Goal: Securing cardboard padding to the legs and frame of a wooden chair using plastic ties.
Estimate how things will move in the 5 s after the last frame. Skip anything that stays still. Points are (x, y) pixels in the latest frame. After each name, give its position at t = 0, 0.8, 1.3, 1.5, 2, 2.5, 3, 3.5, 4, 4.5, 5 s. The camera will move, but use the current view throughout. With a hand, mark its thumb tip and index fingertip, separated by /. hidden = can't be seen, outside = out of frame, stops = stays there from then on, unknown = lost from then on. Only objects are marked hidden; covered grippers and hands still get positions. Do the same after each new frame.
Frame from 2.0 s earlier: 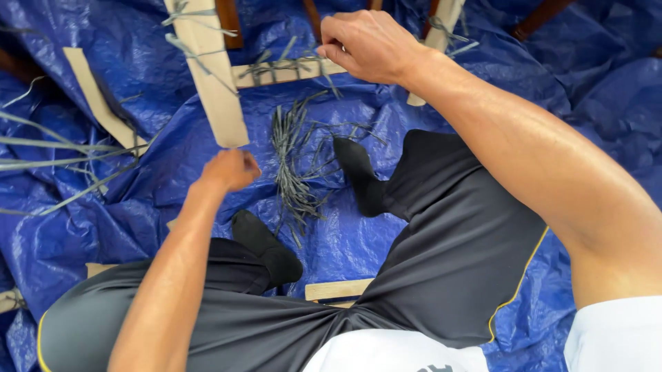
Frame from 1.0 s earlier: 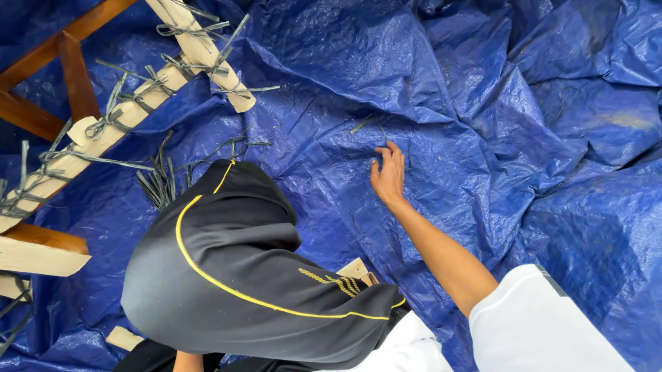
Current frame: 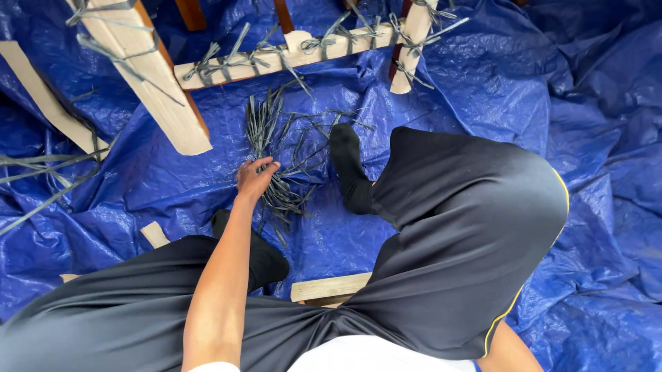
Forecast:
bundle of grey plastic ties: (269, 155) (254, 147) (323, 149) (323, 149) (323, 149) (323, 149) (323, 149) hidden hidden hidden hidden
grey plastic tie: hidden hidden (256, 141) (256, 141) (247, 201) (294, 191) (646, 117) outside outside outside outside
left hand: (277, 163)/(269, 158) (255, 135)/(259, 147) (268, 177)/(262, 166) (264, 174)/(258, 165) (229, 172)/(229, 164) (288, 191)/(295, 168) (557, 183)/(591, 134) outside outside outside outside
right hand: (505, 170)/(502, 163) (603, 163)/(589, 155) (600, 174)/(581, 160) (601, 171)/(585, 162) (578, 162)/(564, 162) (596, 171)/(591, 163) outside outside outside outside (658, 25)/outside

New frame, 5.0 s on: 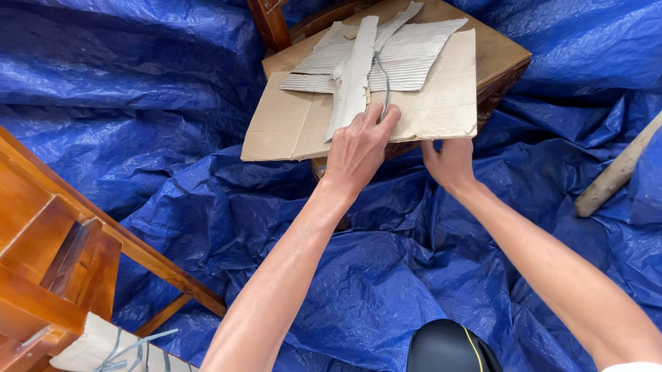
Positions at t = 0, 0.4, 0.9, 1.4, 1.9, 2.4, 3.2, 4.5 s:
grey plastic tie: (387, 91) (375, 93) (363, 98) (368, 102) (361, 105) (354, 118) (340, 131) (63, 274)
cardboard sheet with stacked scraps: (362, 95) (350, 98) (337, 105) (337, 108) (332, 113) (331, 117) outside outside
left hand: (378, 126)/(389, 111) (364, 128)/(376, 109) (352, 135)/(363, 114) (354, 141)/(367, 119) (350, 141)/(361, 121) (353, 157)/(359, 142) (343, 169)/(341, 158) outside/(87, 367)
right hand: (423, 135)/(425, 122) (366, 140)/(367, 108) (341, 141)/(337, 118) (342, 144)/(343, 120) (338, 149)/(339, 125) (376, 190)/(396, 169) (351, 219)/(351, 221) (51, 294)/(61, 300)

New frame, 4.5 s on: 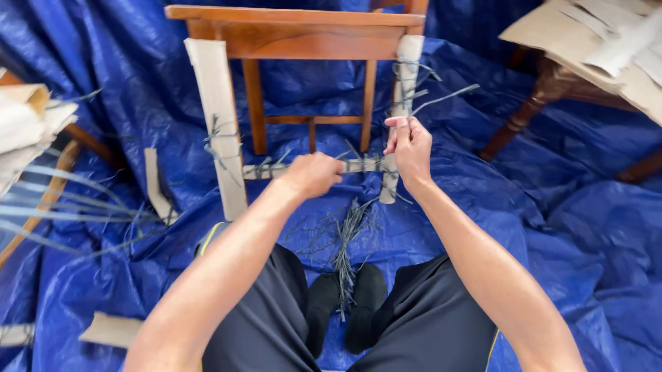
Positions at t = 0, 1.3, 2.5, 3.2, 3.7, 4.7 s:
grey plastic tie: (419, 109) (209, 101) (187, 99) (183, 102) (183, 99) (191, 102)
left hand: (337, 176)/(336, 172) (208, 104)/(227, 111) (167, 99)/(169, 102) (173, 104)/(171, 100) (165, 93)/(169, 91) (195, 97)/(204, 104)
right hand: (400, 114)/(387, 121) (244, 122)/(235, 110) (200, 107)/(204, 105) (194, 105)/(194, 99) (189, 104)/(191, 101) (188, 108)/(185, 104)

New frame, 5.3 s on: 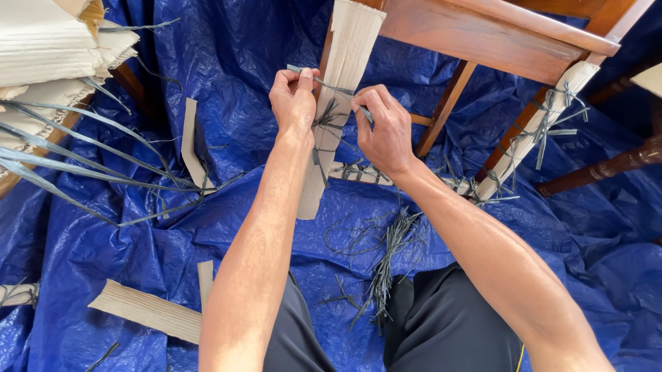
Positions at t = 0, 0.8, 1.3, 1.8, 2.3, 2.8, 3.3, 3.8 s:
grey plastic tie: (333, 88) (349, 81) (335, 85) (341, 81) (338, 86) (334, 91) (340, 88) (352, 90)
left hand: (308, 68)/(310, 74) (346, 81)/(343, 78) (311, 67)/(318, 67) (339, 85)/(336, 86) (330, 84)/(336, 77) (334, 97)/(334, 87) (333, 87)/(339, 78) (340, 90)/(352, 80)
right hand: (354, 105)/(360, 104) (352, 86)/(355, 80) (346, 86)/(345, 84) (343, 84)/(348, 82) (340, 92)/(342, 91) (340, 96)/(340, 89) (346, 92)/(350, 86) (353, 94)/(362, 92)

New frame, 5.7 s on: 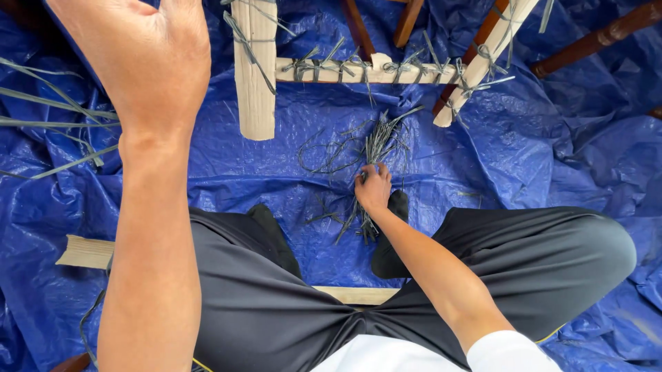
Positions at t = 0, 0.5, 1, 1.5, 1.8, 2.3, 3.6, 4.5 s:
grey plastic tie: (326, 168) (326, 168) (326, 168) (342, 163) (348, 74) (327, 73) (298, 99) (237, 92)
left hand: outside/(150, 13) (214, 4)/(179, 30) outside/(188, 26) outside outside (223, 81)/(230, 71) (249, 55)/(248, 47) (198, 110)/(205, 109)
right hand: (358, 178)/(365, 170) (342, 182)/(338, 172) (360, 180)/(359, 169) (350, 163)/(346, 156) (362, 88)/(363, 93) (342, 43)/(342, 48) (305, 100)/(297, 105) (295, 135)/(301, 130)

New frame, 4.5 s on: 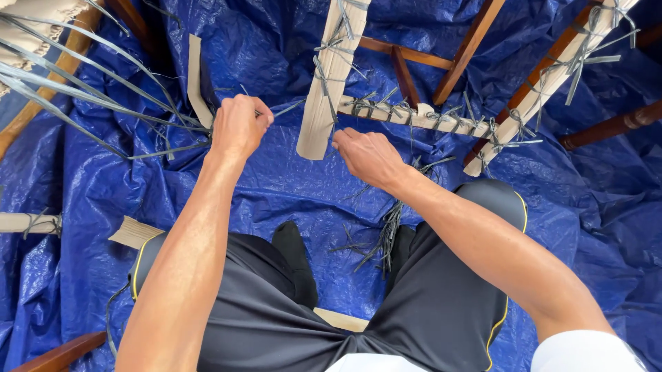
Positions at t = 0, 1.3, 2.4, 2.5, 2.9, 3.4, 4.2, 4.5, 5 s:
grey plastic tie: (295, 105) (312, 114) (317, 119) (314, 119) (320, 120) (321, 114) (320, 115) (320, 115) (327, 112)
left hand: (260, 114)/(266, 115) (314, 118)/(312, 115) (331, 136)/(324, 112) (334, 134)/(329, 109) (308, 68)/(302, 58) (323, 125)/(318, 112) (311, 102)/(316, 112) (298, 100)/(308, 103) (324, 115)/(326, 104)
right hand: (336, 147)/(342, 144) (320, 107)/(324, 108) (325, 125)/(319, 114) (328, 128)/(324, 118) (321, 118)/(322, 116) (332, 122)/(323, 110) (328, 127)/(331, 123) (336, 133)/(336, 131) (329, 114)/(333, 111)

